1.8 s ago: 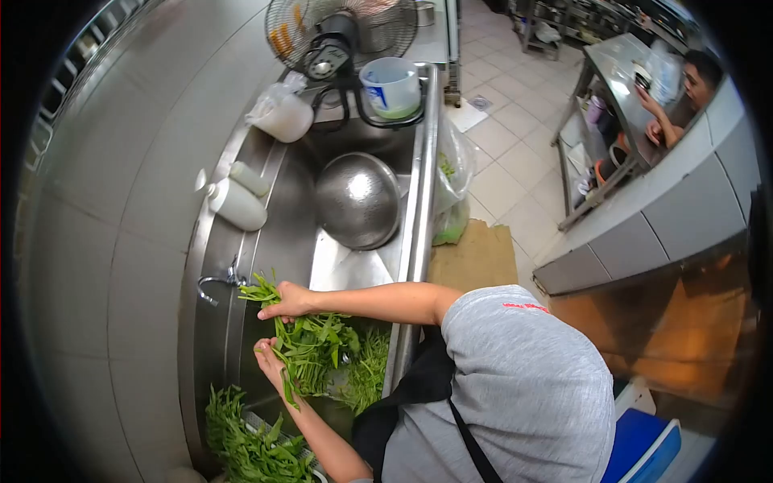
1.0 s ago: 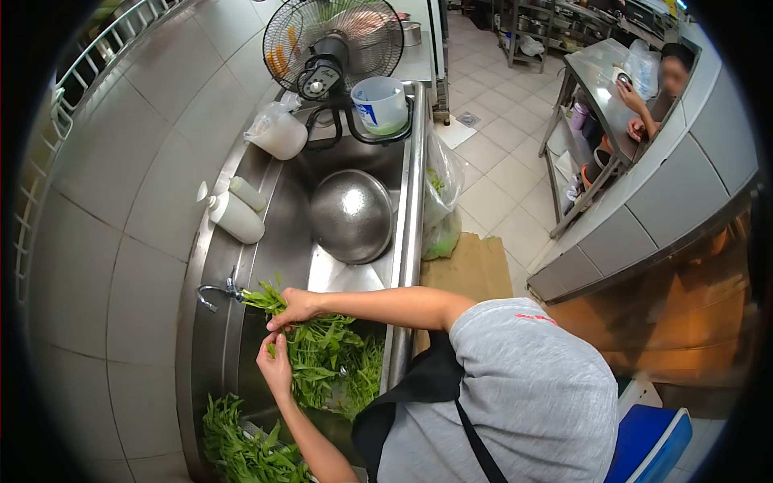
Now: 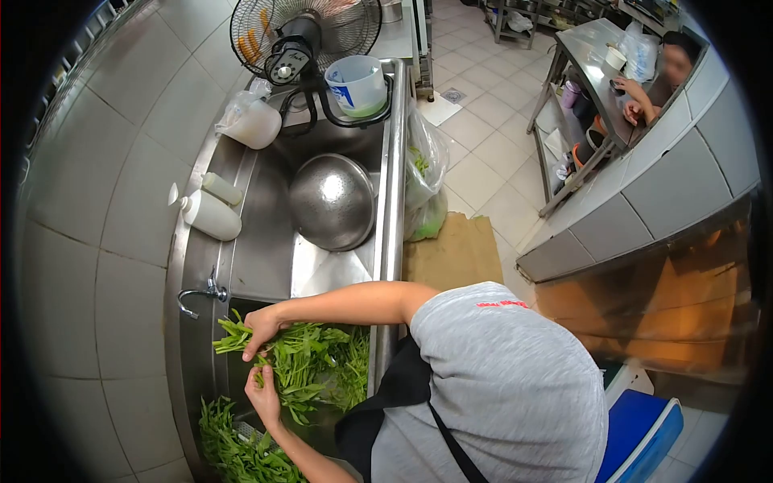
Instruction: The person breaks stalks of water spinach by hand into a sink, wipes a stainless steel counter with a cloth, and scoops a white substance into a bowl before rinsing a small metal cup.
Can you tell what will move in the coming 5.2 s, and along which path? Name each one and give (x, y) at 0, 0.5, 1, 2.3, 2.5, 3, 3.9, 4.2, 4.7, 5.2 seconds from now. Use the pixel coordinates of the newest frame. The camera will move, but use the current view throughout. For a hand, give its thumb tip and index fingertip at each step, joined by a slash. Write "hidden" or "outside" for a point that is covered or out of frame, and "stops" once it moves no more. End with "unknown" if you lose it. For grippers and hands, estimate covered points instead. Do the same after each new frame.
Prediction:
bunch of water spinach stalks: (254, 337) (260, 340) (259, 358) (256, 365) (257, 363) (255, 368) (260, 345) (259, 353) (254, 359) (252, 349)
left hand: (266, 362)/(267, 370) (270, 370)/(269, 370) (258, 389)/(265, 392) (274, 401)/(282, 397) (271, 402)/(280, 397) (261, 394)/(269, 396) (255, 420)/(262, 413) (270, 386)/(271, 384) (259, 388)/(270, 387) (259, 419)/(268, 418)
right hand: (248, 357)/(259, 351) (272, 357)/(274, 351) (257, 363)/(260, 360) (234, 368)/(242, 369) (233, 368)/(240, 367) (232, 374)/(240, 370) (235, 347)/(240, 342) (237, 357)/(244, 352) (236, 365)/(240, 362) (232, 358)/(238, 354)

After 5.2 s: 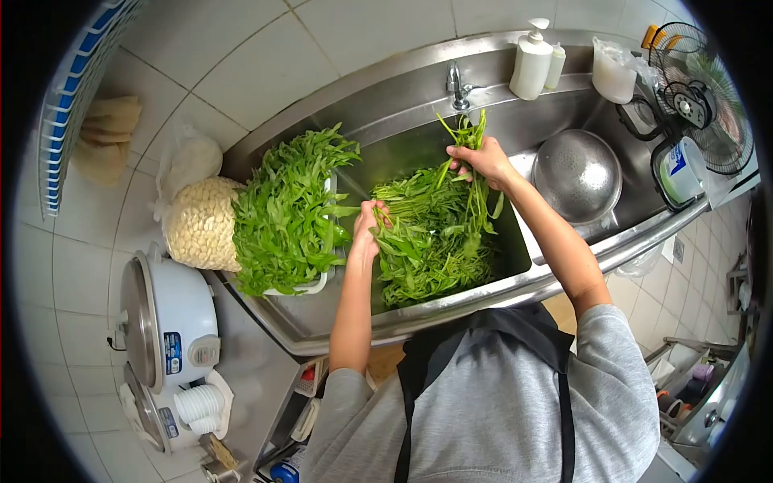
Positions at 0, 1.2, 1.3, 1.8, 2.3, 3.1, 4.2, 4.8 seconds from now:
bunch of water spinach stalks: (472, 167) (458, 177) (456, 178) (439, 181) (461, 172) (442, 165) (448, 167) (436, 164)
left hand: (372, 195)/(379, 205) (432, 213)/(432, 214) (423, 214)/(423, 220) (424, 200)/(431, 208) (379, 213)/(384, 222) (421, 203)/(427, 211) (447, 197)/(440, 194) (416, 190)/(422, 197)
right hand: (450, 147)/(455, 152) (428, 155)/(435, 176) (429, 162)/(439, 182) (417, 170)/(439, 186) (443, 144)/(441, 155) (428, 141)/(433, 160) (431, 142)/(431, 154) (436, 138)/(428, 150)

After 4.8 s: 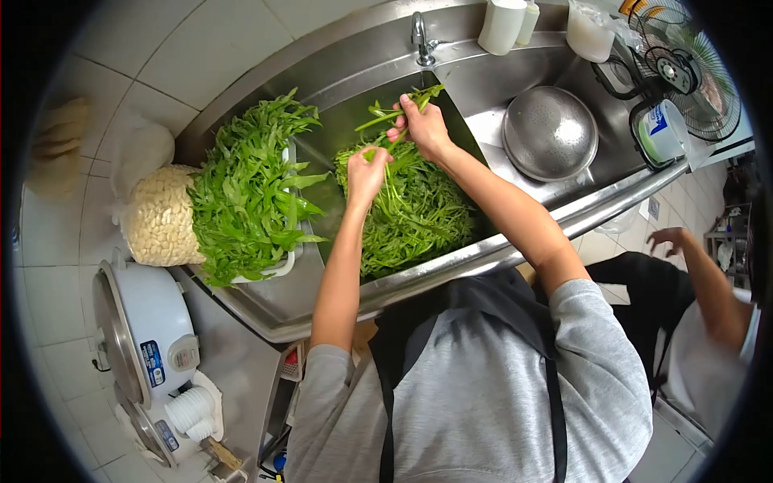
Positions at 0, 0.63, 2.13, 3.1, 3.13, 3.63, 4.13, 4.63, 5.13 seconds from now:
bunch of water spinach stalks: (405, 121) (370, 184) (381, 117) (430, 120) (431, 121) (386, 132) hidden hidden hidden
left hand: (383, 150)/(390, 157) (357, 143)/(363, 151) (378, 85)/(375, 89) (433, 99)/(432, 101) (440, 101)/(437, 102) (381, 104)/(380, 106) (265, 201)/(251, 208) (234, 216)/(238, 210) (282, 253)/(261, 240)
right hand: (403, 93)/(395, 107) (434, 121)/(435, 107) (401, 77)/(402, 75) (445, 46)/(446, 40) (450, 47)/(452, 39) (441, 56)/(437, 51) (315, 167)/(278, 170) (268, 231)/(259, 246) (266, 175)/(265, 175)

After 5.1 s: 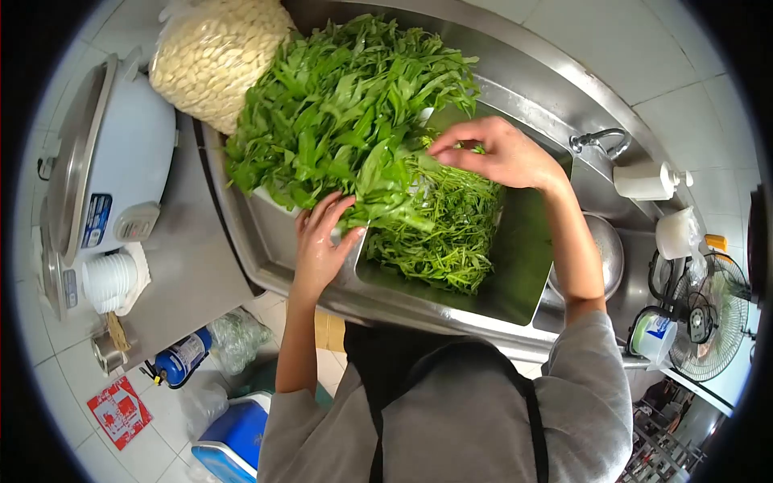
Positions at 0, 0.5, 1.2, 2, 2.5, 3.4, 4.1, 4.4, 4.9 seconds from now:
bunch of water spinach stalks: hidden hidden (478, 173) (525, 142) (562, 160) (580, 262) (575, 251) (566, 228) (559, 221)
left hand: (361, 228)/(348, 194) (353, 235)/(343, 212) (424, 268)/(427, 253) (464, 258)/(470, 237) (542, 167)/(540, 156) (553, 266)/(551, 259) (560, 211)/(554, 206) (554, 230)/(546, 215) (514, 228)/(507, 227)
right hand: (447, 159)/(436, 150) (444, 170)/(443, 155) (452, 174)/(453, 158) (523, 130)/(524, 121) (555, 140)/(551, 138) (575, 266)/(574, 255) (586, 230)/(575, 211) (582, 192)/(566, 186) (552, 192)/(547, 190)

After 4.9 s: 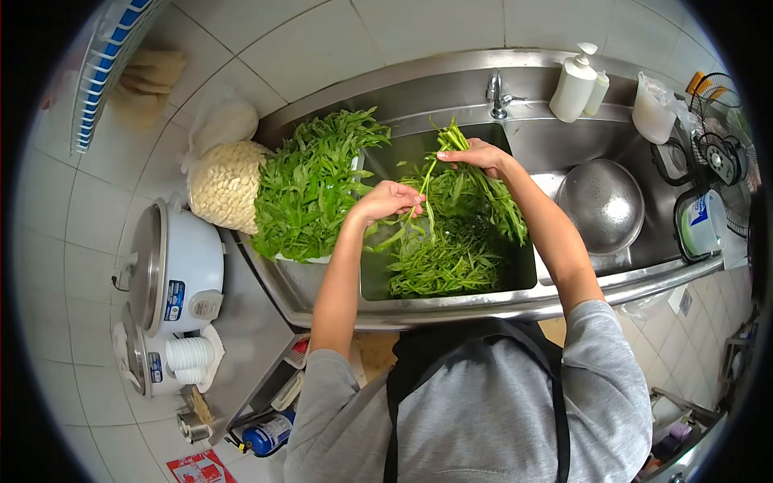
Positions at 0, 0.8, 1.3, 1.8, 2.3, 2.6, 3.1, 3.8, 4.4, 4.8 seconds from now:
bunch of water spinach stalks: (471, 173) (456, 165) (460, 168) (489, 182) (480, 181) (474, 190) (479, 211) (523, 206) (519, 200) (511, 199)
left hand: (421, 198)/(424, 201) (418, 164)/(418, 163) (427, 163)/(430, 168) (433, 159)/(438, 161) (460, 168)/(463, 166) (449, 187)/(451, 181) (467, 204)/(462, 199) (425, 227)/(418, 223) (482, 198)/(480, 197) (486, 210)/(484, 204)
right hand: (439, 156)/(448, 159) (428, 141)/(437, 145) (434, 146)/(440, 149) (472, 156)/(478, 152) (469, 173)/(472, 162) (464, 185)/(472, 173) (463, 211)/(464, 205) (519, 175)/(516, 179) (513, 167)/(513, 175) (508, 165)/(511, 176)

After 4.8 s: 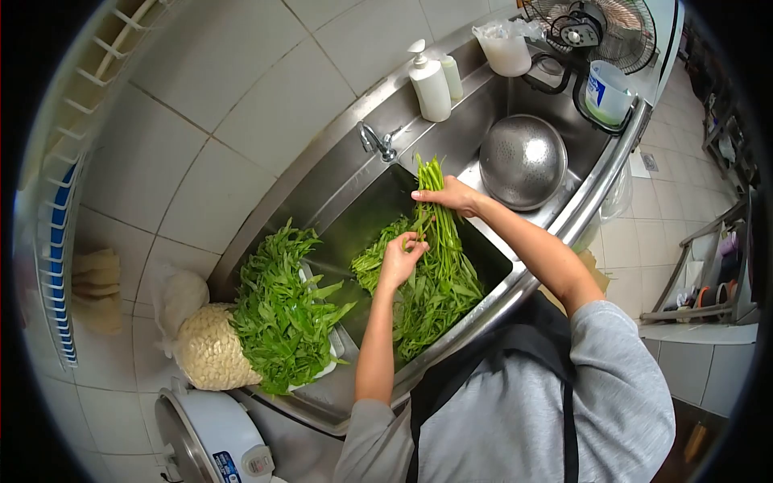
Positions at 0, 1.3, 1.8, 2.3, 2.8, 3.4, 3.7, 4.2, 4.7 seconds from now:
bunch of water spinach stalks: (437, 217) (443, 202) (451, 196) (439, 201) (441, 199) (441, 206) (438, 211) (421, 218) (445, 201)
left hand: (425, 242)/(420, 238) (399, 219)/(404, 223) (376, 237)/(387, 238) (410, 222)/(414, 227) (402, 223)/(407, 227) (414, 214)/(415, 218) (386, 211)/(392, 215) (392, 220)/(393, 223) (389, 273)/(370, 288)
right hand: (415, 194)/(425, 199) (415, 183)/(423, 187) (426, 164)/(431, 169) (410, 175)/(422, 185) (409, 178)/(423, 183) (410, 184)/(424, 189) (405, 190)/(416, 191) (392, 206)/(396, 205) (419, 173)/(421, 176)

